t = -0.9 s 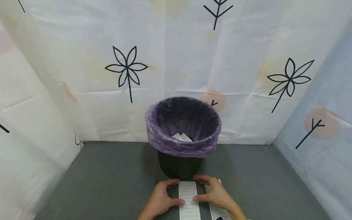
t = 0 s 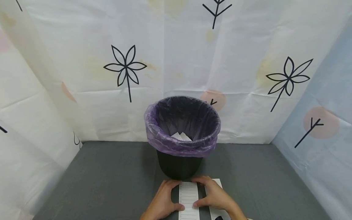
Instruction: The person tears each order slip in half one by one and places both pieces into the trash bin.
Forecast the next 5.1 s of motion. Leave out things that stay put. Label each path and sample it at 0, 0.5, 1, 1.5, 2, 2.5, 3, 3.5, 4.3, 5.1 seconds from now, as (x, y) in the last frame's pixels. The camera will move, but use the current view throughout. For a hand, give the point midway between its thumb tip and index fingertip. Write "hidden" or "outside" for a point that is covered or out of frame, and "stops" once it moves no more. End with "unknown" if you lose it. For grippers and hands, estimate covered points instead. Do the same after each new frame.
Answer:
white lined order slip: (189, 201) (189, 202) (188, 194) (188, 188) (188, 189) (188, 201) (186, 200) (185, 201) (184, 193) (184, 188)
left hand: (183, 197) (183, 197) (184, 194) (181, 189) (179, 192) (180, 204) (181, 199) (181, 197) (180, 183) (180, 182)
right hand: (191, 193) (191, 195) (191, 194) (191, 188) (197, 185) (198, 184) (193, 191) (189, 193) (189, 182) (188, 182)

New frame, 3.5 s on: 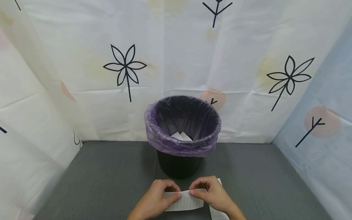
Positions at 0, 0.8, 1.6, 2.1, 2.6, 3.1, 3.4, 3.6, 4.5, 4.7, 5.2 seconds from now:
white lined order slip: (185, 200) (184, 192) (184, 188) (184, 189) (184, 191) (184, 192) (185, 192) (185, 191) (183, 197) stops
left hand: (181, 196) (180, 182) (180, 181) (182, 182) (181, 182) (181, 182) (181, 184) (182, 185) (180, 184) (180, 183) (179, 182)
right hand: (189, 192) (190, 182) (188, 182) (186, 183) (186, 183) (186, 183) (187, 184) (188, 185) (185, 185) stops

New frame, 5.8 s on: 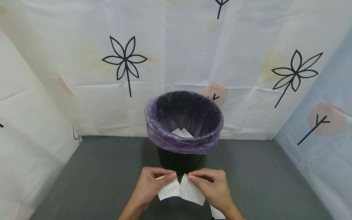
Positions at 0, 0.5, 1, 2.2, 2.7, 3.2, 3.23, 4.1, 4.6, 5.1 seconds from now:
white lined order slip: (183, 190) (186, 185) (200, 181) (214, 169) (211, 132) (199, 112) (199, 112) (197, 111) hidden hidden
left hand: (175, 176) (171, 173) (166, 168) (160, 143) (164, 107) (176, 94) (176, 94) (182, 100) (179, 103) (161, 116)
right hand: (189, 178) (194, 174) (199, 171) (214, 155) (210, 119) (194, 98) (194, 98) (194, 100) (195, 104) (210, 117)

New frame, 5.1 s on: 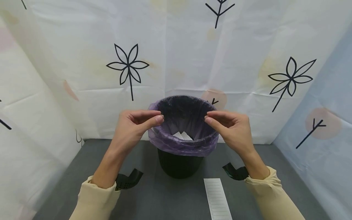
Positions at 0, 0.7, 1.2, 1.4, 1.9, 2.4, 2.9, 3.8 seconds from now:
left hand: (160, 118) (150, 150) (150, 162) (152, 165) (161, 170) (170, 176) (180, 182) (191, 189)
right hand: (207, 119) (225, 151) (220, 164) (218, 167) (215, 172) (213, 181) (211, 186) (206, 184)

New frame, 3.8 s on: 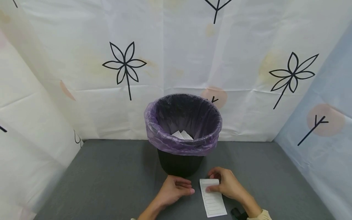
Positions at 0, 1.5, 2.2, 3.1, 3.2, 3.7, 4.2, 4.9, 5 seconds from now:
white lined order slip: (213, 197) (193, 198) (188, 186) (187, 185) (187, 186) (187, 181) (187, 159) (189, 126) (189, 125)
left hand: (192, 189) (186, 191) (181, 178) (184, 177) (185, 177) (187, 170) (186, 147) (187, 112) (188, 111)
right hand: (207, 183) (199, 183) (194, 179) (190, 176) (190, 177) (190, 171) (191, 149) (192, 114) (192, 112)

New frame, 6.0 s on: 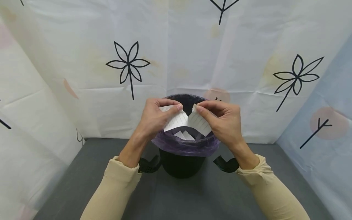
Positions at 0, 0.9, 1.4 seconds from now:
white lined order slip: (193, 122) (203, 113) (200, 116)
left hand: (181, 108) (174, 96) (177, 98)
right hand: (197, 108) (205, 101) (202, 103)

